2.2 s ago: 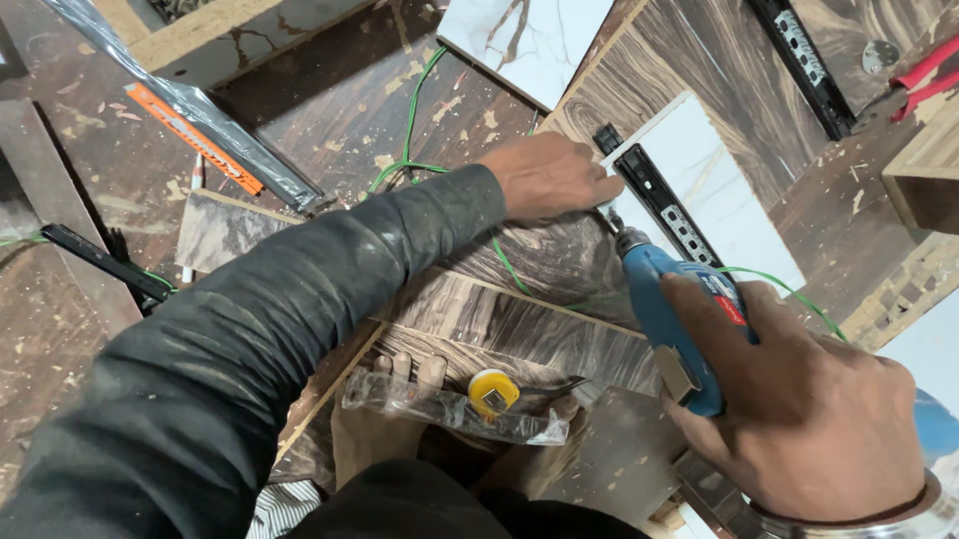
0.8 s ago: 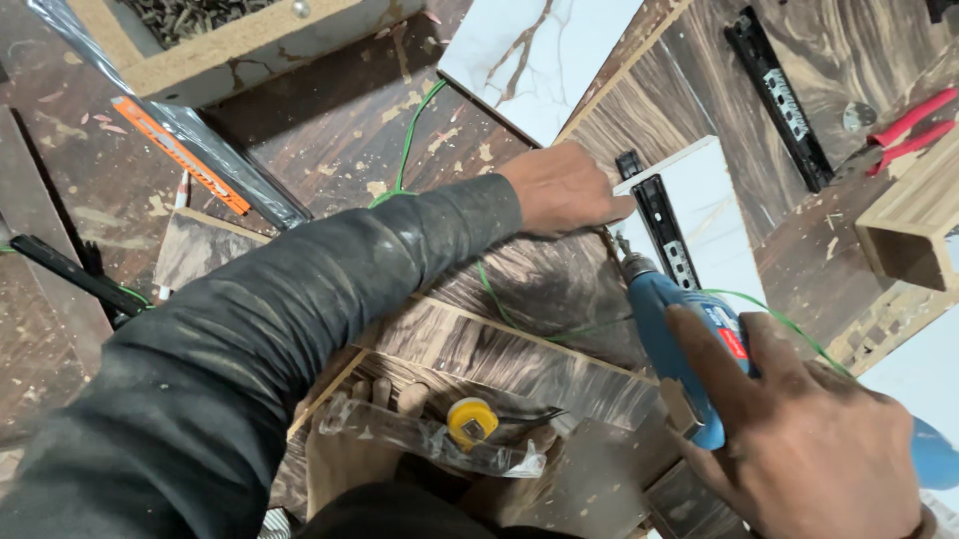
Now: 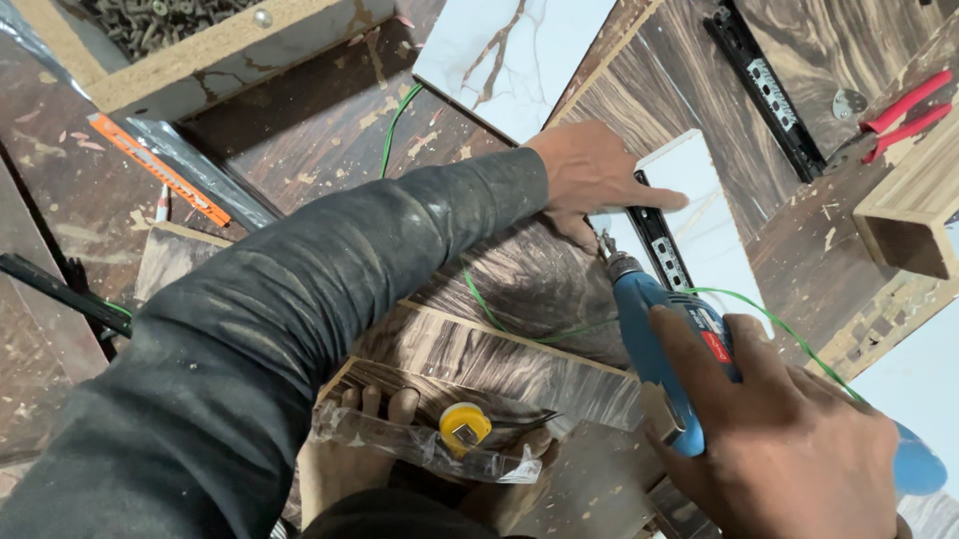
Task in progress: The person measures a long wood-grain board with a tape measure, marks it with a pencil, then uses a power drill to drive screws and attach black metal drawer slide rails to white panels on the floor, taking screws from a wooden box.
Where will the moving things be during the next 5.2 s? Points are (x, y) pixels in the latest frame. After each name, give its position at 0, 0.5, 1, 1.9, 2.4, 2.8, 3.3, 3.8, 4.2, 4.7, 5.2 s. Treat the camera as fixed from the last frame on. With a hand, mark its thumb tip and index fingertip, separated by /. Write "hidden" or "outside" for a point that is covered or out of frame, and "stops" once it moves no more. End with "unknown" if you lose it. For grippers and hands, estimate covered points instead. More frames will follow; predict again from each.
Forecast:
blue power drill: (670, 344) (667, 342) (657, 339) (651, 335) (653, 334) (673, 331) (694, 422) (664, 454) (654, 453) (629, 466) (617, 468)
white panel with black drawer slide: (686, 232) (689, 229) (692, 242) (688, 242) (687, 244) (708, 236) (664, 260) (652, 259) stops
left hand: (583, 251)/(697, 184) (591, 242)/(676, 198) (596, 249)/(680, 194) (592, 242)/(672, 190) (591, 244)/(669, 190) (610, 241)/(686, 178) (550, 300)/(588, 219) (523, 285)/(574, 215) (529, 305)/(537, 252) (476, 293)/(494, 291) (479, 302)/(484, 313)
right hand: (672, 459)/(668, 310) (657, 437)/(663, 308) (651, 440)/(647, 314) (645, 442)/(642, 305) (638, 437)/(644, 305) (668, 421)/(670, 303) (681, 476)/(718, 396) (644, 499)/(689, 432) (633, 500)/(676, 431) (617, 525)/(662, 445) (602, 523)/(650, 443)

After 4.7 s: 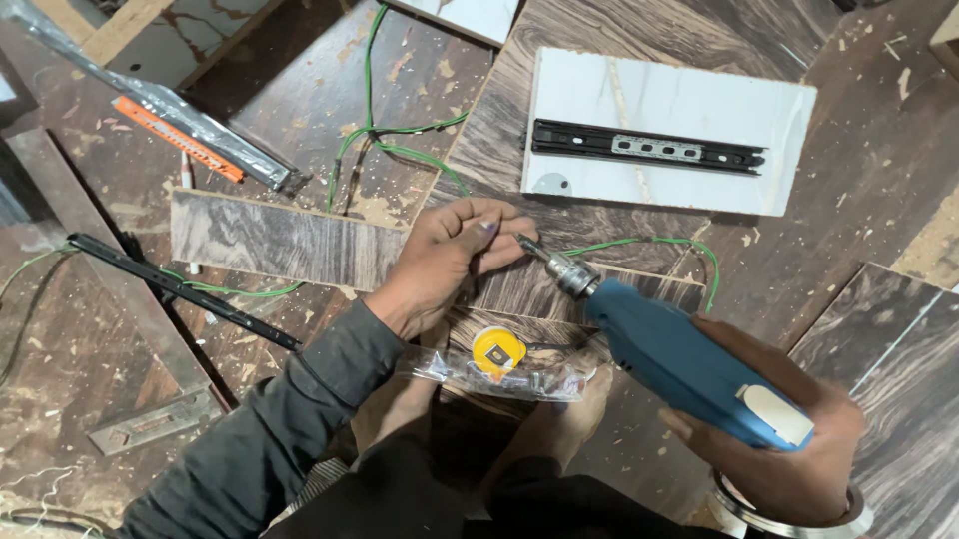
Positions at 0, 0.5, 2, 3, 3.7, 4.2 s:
blue power drill: (677, 356) (661, 358) (702, 253) (630, 249) stops
small dark screw: hidden (506, 237) (545, 197) (545, 196) (548, 195) hidden
left hand: (488, 212)/(508, 210) (493, 222)/(503, 236) (546, 235)/(572, 182) (519, 208)/(529, 190) stops
right hand: (674, 421)/(712, 328) (654, 417)/(695, 324) (709, 317)/(711, 212) (642, 292)/(631, 202) (654, 294)/(640, 202) (663, 325)/(633, 212)

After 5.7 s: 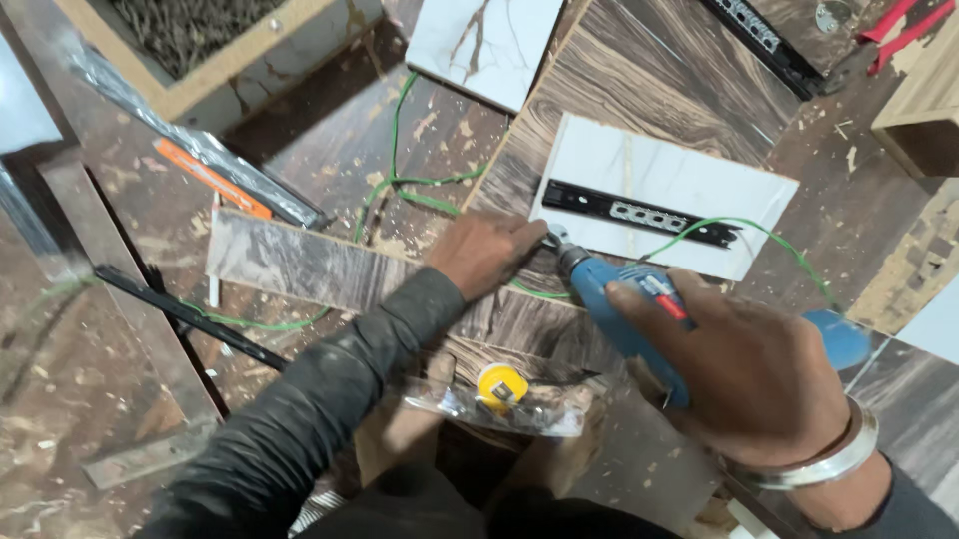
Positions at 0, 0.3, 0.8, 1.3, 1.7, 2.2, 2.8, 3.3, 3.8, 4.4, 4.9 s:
blue power drill: (629, 311) (704, 374) (699, 397) (653, 411) (658, 411) (654, 408) (652, 403) (660, 403) (661, 399) (663, 402) (650, 406)
white panel with black drawer slide: (662, 198) (576, 204) (507, 208) stops
small dark screw: hidden hidden hidden hidden hidden hidden (515, 267) (525, 265) (538, 251) (483, 196) (483, 196)
left hand: (520, 246)/(538, 226) (439, 242)/(452, 224) (454, 249)/(474, 240) (496, 263)/(510, 282) (500, 263)/(522, 273) (497, 255)/(516, 261) (502, 264)/(528, 261) (518, 267)/(548, 258) (497, 258)/(559, 258) (473, 240)/(512, 225) (473, 259)/(499, 216)
right hand: (659, 392)/(623, 286) (689, 420)/(721, 339) (696, 451)/(733, 382) (653, 463)/(683, 392) (653, 463)/(687, 389) (648, 462)/(681, 390) (647, 454)/(682, 385) (661, 444)/(688, 377) (673, 447)/(687, 374) (679, 444)/(664, 363) (670, 449)/(676, 373)

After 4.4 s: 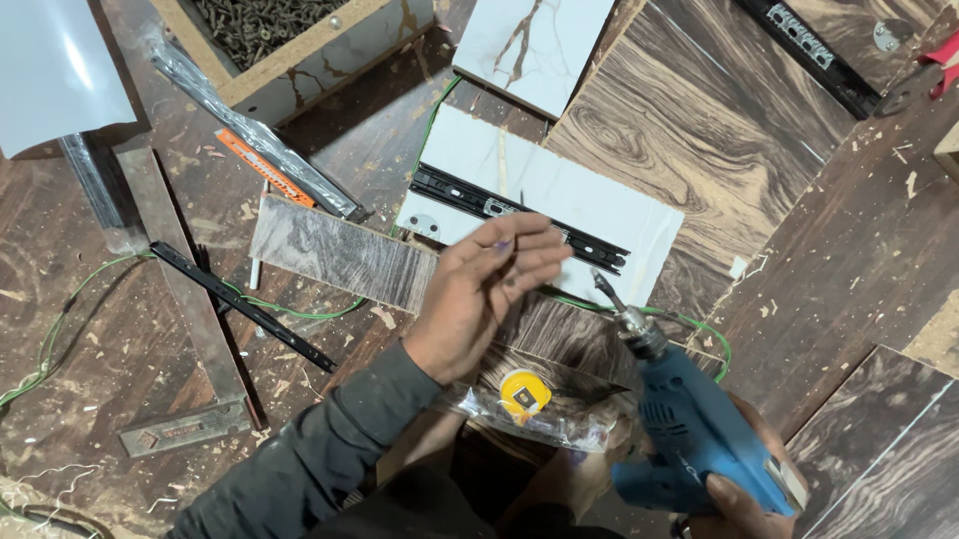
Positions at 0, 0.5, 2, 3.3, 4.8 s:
blue power drill: (695, 425) (680, 430) (654, 400) (573, 353) outside
large wooden box of dark screws: (285, 37) (285, 37) outside outside (334, 34)
left hand: (506, 241)/(546, 229) (504, 259)/(534, 219) outside (314, 16)/(312, 8) (323, 99)/(344, 70)
right hand: (712, 469)/(698, 385) (701, 476)/(710, 397) (656, 403)/(656, 361) (608, 409)/(630, 355) outside

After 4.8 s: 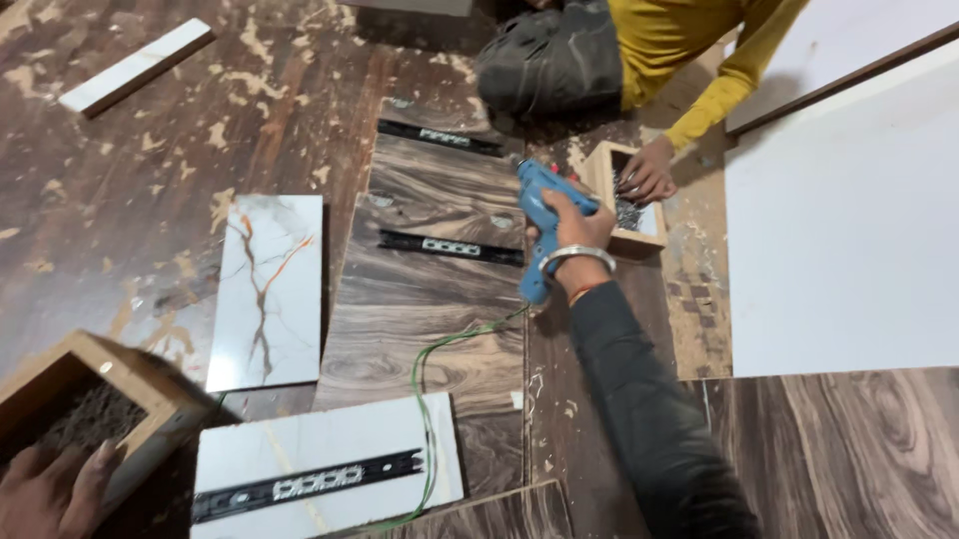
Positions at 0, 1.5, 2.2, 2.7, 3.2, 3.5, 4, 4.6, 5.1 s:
blue power drill: (548, 217) (544, 254) (503, 510) outside outside outside outside (602, 534) (621, 525)
large wooden box of dark screws: (87, 424) (57, 449) (43, 463) stops
small half-round metal bracket: hidden hidden hidden hidden (445, 385) (445, 385) (445, 385) (445, 385) (464, 391)
small dark screw: hidden hidden (349, 436) (352, 470) (387, 478) (396, 465) (399, 459) (478, 416) (527, 388)
left hand: (105, 472)/(122, 434) outside (338, 427)/(357, 436) (337, 462)/(350, 483) (374, 459)/(389, 473) (378, 442)/(409, 462) (385, 441)/(415, 458) (443, 414)/(438, 428) (458, 394)/(445, 383)
right hand: (548, 186)/(566, 188) (550, 244)/(561, 226) outside/(530, 471) outside/(531, 519) outside/(558, 534) outside/(566, 533) outside/(569, 531) outside/(602, 493) outside/(641, 491)

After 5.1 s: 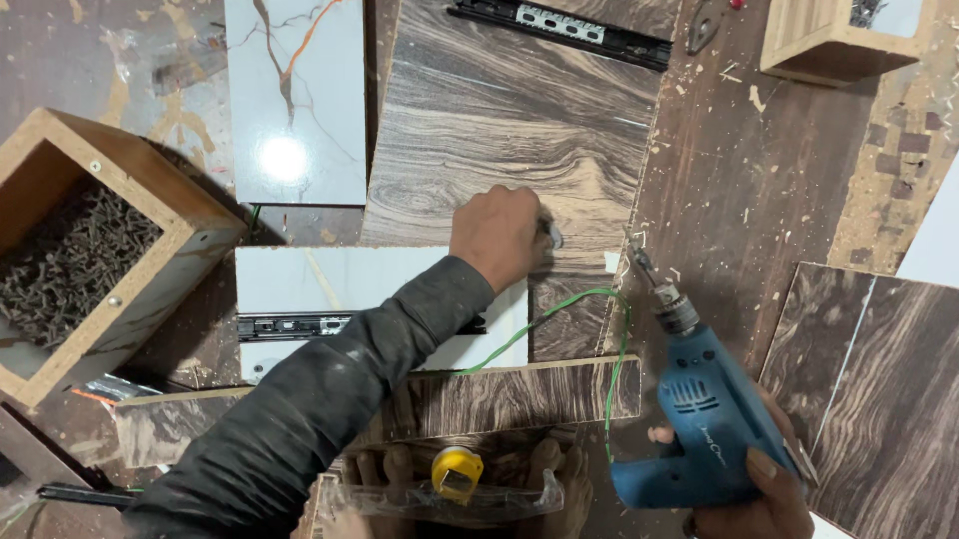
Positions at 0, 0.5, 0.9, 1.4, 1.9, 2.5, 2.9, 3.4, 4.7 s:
blue power drill: (710, 412) (711, 411) (702, 413) (713, 393) (697, 362) (693, 352) (657, 330) (700, 360) (594, 319)
small half-round metal bracket: (553, 235) (516, 221) (513, 234) (510, 250) (507, 266) stops
small dark screw: (629, 240) (611, 243) (594, 255) (543, 273) (528, 273) (525, 272) (512, 268) (529, 275) (508, 266)
left hand: (540, 233)/(527, 217) (488, 247)/(483, 233) (495, 260)/(497, 245) (486, 263)/(495, 251) stops
right hand: (760, 448)/(743, 380) (752, 455)/(746, 379) (739, 459)/(739, 382) (728, 449)/(748, 372) (711, 421)/(719, 341) (705, 408)/(703, 321) (668, 395)/(660, 290) (709, 393)/(705, 325) (621, 376)/(604, 279)

